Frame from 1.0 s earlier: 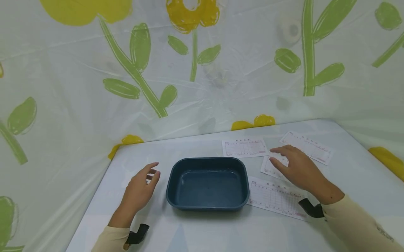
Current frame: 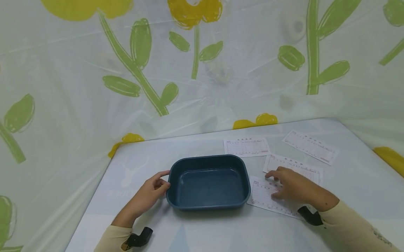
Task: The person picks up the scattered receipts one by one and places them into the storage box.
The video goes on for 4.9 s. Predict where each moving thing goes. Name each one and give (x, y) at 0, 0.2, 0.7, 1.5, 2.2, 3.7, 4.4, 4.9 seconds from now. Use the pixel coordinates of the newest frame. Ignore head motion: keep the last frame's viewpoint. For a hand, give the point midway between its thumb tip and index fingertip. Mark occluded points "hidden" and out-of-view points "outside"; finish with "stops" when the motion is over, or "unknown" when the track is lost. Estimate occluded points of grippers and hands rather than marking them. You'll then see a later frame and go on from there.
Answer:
white printed paper receipt: (276, 197) (276, 196) (276, 195) (279, 196) (282, 180) (281, 172) (259, 168) (245, 169)
right hand: (268, 190) (268, 193) (270, 194) (276, 185) (280, 167) (282, 158) (261, 154) (249, 156)

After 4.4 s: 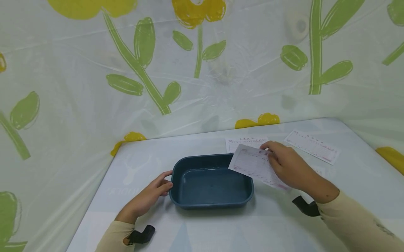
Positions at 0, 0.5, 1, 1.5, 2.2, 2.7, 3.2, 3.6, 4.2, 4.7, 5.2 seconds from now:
white printed paper receipt: (261, 167) (248, 168) (236, 170) (225, 176) (219, 180) (216, 184) (217, 187) stops
right hand: (263, 153) (251, 155) (238, 157) (226, 160) (217, 165) (213, 169) (211, 174) (211, 180) (211, 182) (211, 174) (226, 164)

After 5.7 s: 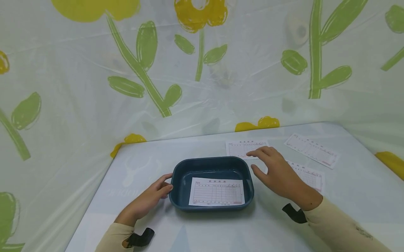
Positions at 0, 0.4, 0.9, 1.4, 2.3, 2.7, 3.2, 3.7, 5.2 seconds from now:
right hand: (249, 162) (266, 159) (276, 159) (284, 163) (290, 170) (291, 171) (293, 175) (296, 176) (301, 161)

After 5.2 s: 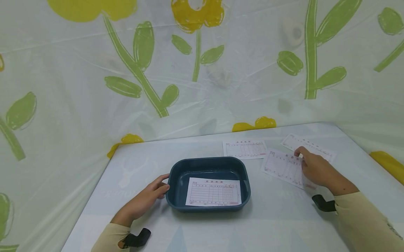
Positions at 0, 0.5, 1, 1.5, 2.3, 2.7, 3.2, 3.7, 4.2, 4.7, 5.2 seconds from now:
white printed paper receipt: (291, 169) (285, 165) (276, 163) (266, 167) (227, 168) (216, 170) (208, 181) (208, 184) (209, 188) stops
right hand: (297, 161) (294, 155) (287, 154) (276, 157) (236, 159) (223, 161) (213, 168) (209, 172) (208, 177) (209, 181) (209, 181)

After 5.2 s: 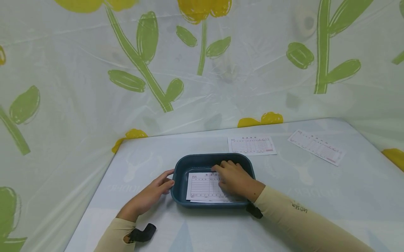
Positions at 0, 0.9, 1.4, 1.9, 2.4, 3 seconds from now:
right hand: (214, 178) (230, 160) (259, 152) (279, 151) (295, 146) (312, 144)

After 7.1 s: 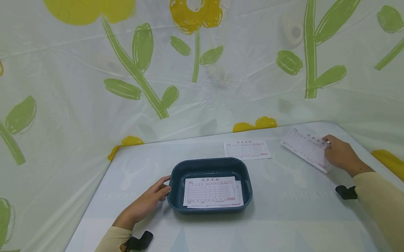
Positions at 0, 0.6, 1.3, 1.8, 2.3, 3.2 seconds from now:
white printed paper receipt: (307, 150) (295, 146) (278, 148) (263, 151) (250, 156) (233, 162)
right hand: (328, 145) (315, 140) (294, 142) (279, 145) (265, 147) (245, 154)

